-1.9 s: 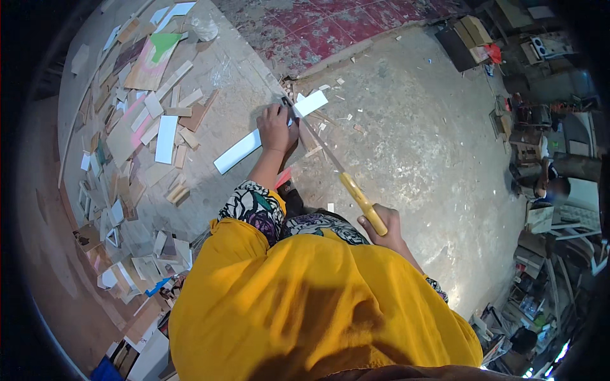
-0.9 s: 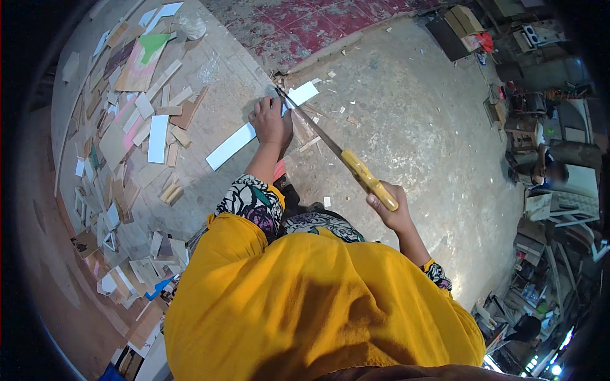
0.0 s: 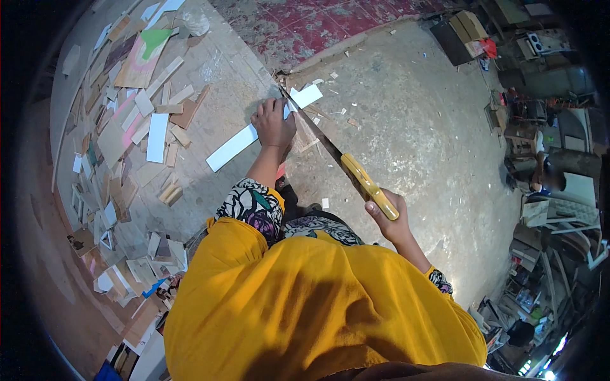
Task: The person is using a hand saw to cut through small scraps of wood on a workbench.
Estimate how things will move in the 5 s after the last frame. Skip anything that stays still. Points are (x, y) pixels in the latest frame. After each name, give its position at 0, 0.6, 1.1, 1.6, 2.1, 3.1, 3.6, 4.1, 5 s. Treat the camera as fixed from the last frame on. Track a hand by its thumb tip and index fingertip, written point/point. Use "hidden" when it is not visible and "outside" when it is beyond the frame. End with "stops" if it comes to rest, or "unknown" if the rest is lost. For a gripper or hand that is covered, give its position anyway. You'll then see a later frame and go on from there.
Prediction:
hand saw with yellow handle: (336, 154) (337, 153) (340, 154) (336, 154) (338, 152) (335, 145) (329, 146) (356, 158) (365, 175)
long white-faced wood strip: (266, 126) (267, 126) (267, 125) (268, 126) (266, 126) (266, 126) (268, 124) (267, 126) (267, 139)
left hand: (293, 114)/(284, 102) (294, 115)/(284, 101) (293, 113)/(286, 101) (294, 114)/(286, 102) (294, 113)/(284, 99) (294, 113)/(286, 99) (295, 114)/(287, 100) (291, 119)/(288, 104) (290, 122)/(292, 115)
right hand: (364, 203)/(369, 203) (366, 205)/(368, 202) (368, 204)/(369, 203) (363, 206)/(369, 207) (369, 200)/(373, 204) (366, 189)/(370, 191) (360, 191)/(366, 194) (381, 205)/(382, 207) (381, 224)/(382, 225)

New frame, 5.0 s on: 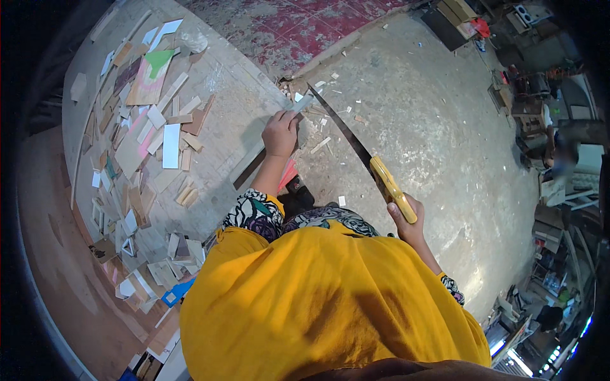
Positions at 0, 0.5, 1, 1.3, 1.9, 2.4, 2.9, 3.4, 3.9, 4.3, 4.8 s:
hand saw with yellow handle: (363, 155) (364, 162) (287, 106) (247, 92) (231, 90) stops
long white-faced wood strip: (274, 139) (276, 135) (273, 162) (275, 177) (267, 175) (269, 173) (268, 172) (269, 166) (259, 171) (254, 176) (257, 177)
small narrow wood block: (192, 141) (192, 141) (192, 141) (192, 141) (192, 141) (199, 137) (219, 135) (235, 138) (225, 142) stops
small white rectangular wood piece: (156, 116) (156, 116) (156, 116) (156, 116) (156, 116) (156, 116) (156, 116) (156, 116) (156, 116) (154, 117) (179, 92)
left hand: (293, 120)/(293, 114) (297, 122)/(291, 111) (308, 157)/(307, 144) (312, 175)/(312, 160) (299, 169)/(298, 155) (300, 161)/(297, 147) (298, 162)/(293, 146) (295, 158)/(291, 147) (288, 162)/(287, 143) (283, 165)/(279, 147) (284, 163)/(276, 148)
right hand: (388, 204)/(390, 206) (385, 212)/(390, 213) (322, 151)/(328, 142) (277, 137)/(275, 122) (227, 135)/(228, 126) (207, 135)/(210, 134) (232, 122)/(231, 123) (246, 131)/(242, 128) (200, 120)/(191, 115) (169, 118)/(170, 112) (190, 96)/(189, 92)

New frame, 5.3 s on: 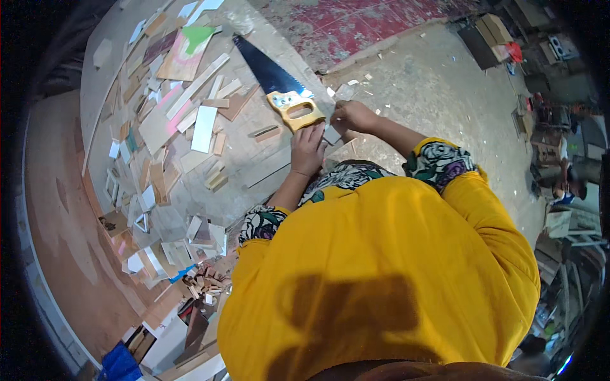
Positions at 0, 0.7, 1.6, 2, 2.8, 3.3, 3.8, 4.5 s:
right hand: (339, 125)/(334, 121) (346, 132)/(338, 115) (345, 134)/(339, 113) (345, 134)/(340, 113) (349, 123)/(350, 122) (349, 123)/(350, 120) (349, 125)/(350, 121) (345, 130)/(340, 119)

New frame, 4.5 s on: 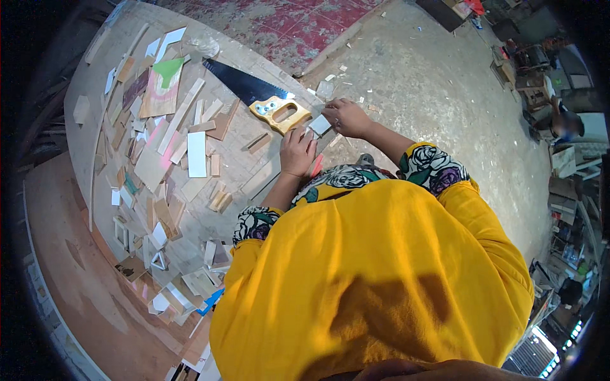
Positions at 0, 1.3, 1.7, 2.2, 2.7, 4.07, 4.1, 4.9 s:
hand saw with yellow handle: (258, 92) (294, 72) (369, 112) (365, 127) (361, 128) (359, 139) (359, 138) (369, 131)
long white-faced wood strip: (289, 157) (296, 148) (306, 131) stops
small white rectangular wood piece: (321, 124) (185, 151) stops
left hand: (314, 143)/(312, 134) (317, 139)/(315, 129) (329, 118)/(326, 110) stops
right hand: (333, 122)/(325, 113) (332, 98)/(329, 87) (400, 148)/(403, 151) (393, 166)/(400, 171) (388, 167)/(398, 171) (384, 181)/(388, 179) (384, 181)/(388, 179) (397, 175)/(403, 175)

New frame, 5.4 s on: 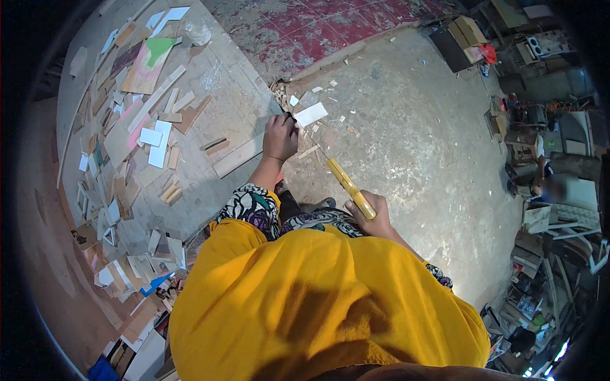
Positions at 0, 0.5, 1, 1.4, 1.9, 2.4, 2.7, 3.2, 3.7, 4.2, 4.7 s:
hand saw with yellow handle: (326, 157) (324, 145) (323, 145) (313, 132) (310, 129) (298, 116) (305, 124) (307, 126) (314, 129) (305, 124) (303, 133)
long white-faced wood strip: (271, 139) (271, 139) (271, 139) (271, 139) (270, 137) (268, 137) (270, 140) (271, 138) (270, 138) (268, 138) (291, 141)
left hand: (295, 130)/(294, 121) (295, 129)/(295, 121) (295, 127)/(293, 122) (294, 127)/(293, 122) (291, 124)/(290, 119) (291, 126)/(290, 121) (292, 130)/(291, 125) (292, 127)/(290, 123) (291, 127)/(290, 122) (286, 123)/(287, 118) (316, 120)/(314, 112)
right hand: (346, 204)/(355, 205) (346, 187)/(350, 190) (344, 183)/(348, 186) (336, 165)/(339, 163) (333, 158)/(337, 157) (311, 143)/(318, 142) (317, 153)/(323, 154) (328, 155)/(333, 153) (329, 156)/(337, 153) (315, 154)/(325, 154) (314, 173)/(324, 175)

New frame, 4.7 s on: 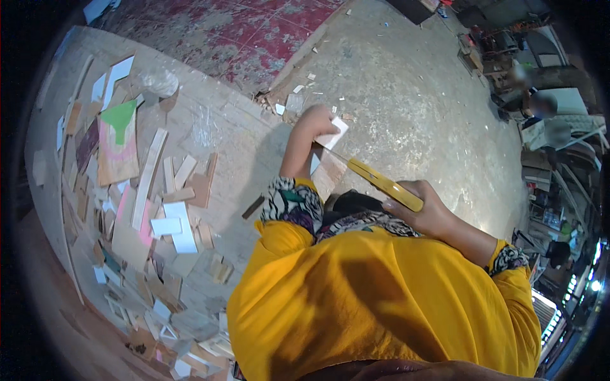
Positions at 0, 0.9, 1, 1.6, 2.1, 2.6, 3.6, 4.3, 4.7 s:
hand saw with yellow handle: (355, 167) (354, 163) (355, 157) (363, 168) (363, 168) (354, 153) (359, 154) (334, 145) (338, 146)
long white-faced wood strip: (314, 161) (313, 163) (320, 164) (308, 159) (294, 172) stops
left hand: (333, 131)/(325, 122) (338, 127)/(332, 122) (342, 130)/(336, 125) (311, 133)/(305, 124) (315, 154)/(307, 145) stops
right hand: (386, 208)/(391, 203) (382, 207)/(391, 206) (380, 195)/(388, 196) (391, 208)/(394, 204) (388, 206)/(389, 202) (374, 182)/(377, 177) (380, 184)/(380, 175) (349, 169)/(351, 160) (357, 172)/(362, 166)

